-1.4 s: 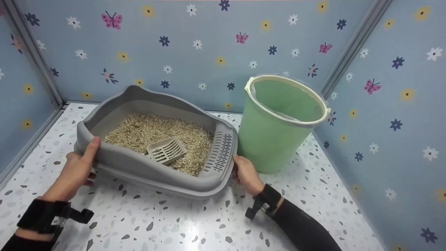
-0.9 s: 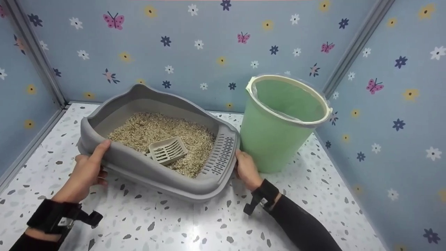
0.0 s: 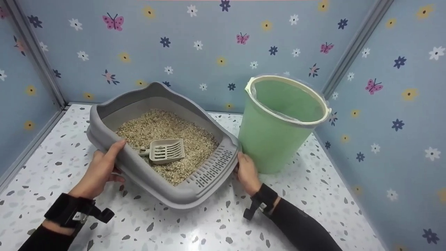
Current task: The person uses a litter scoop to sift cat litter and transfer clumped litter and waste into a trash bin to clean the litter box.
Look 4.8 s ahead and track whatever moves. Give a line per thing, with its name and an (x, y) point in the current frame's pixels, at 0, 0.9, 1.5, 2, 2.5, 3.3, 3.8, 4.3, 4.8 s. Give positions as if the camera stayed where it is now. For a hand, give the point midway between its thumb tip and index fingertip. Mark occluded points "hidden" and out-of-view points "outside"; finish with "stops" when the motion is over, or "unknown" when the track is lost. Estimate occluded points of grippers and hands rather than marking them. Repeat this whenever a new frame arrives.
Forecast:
gray plastic litter box: (164, 144) (170, 144) (171, 144) (175, 145) (176, 144) (178, 145) (180, 145) (183, 147) (183, 147)
left hand: (120, 142) (122, 138) (122, 146) (123, 141) (125, 147) (124, 148) (126, 149) stops
right hand: (231, 152) (232, 160) (230, 152) (230, 162) (226, 151) (224, 147) (228, 153) stops

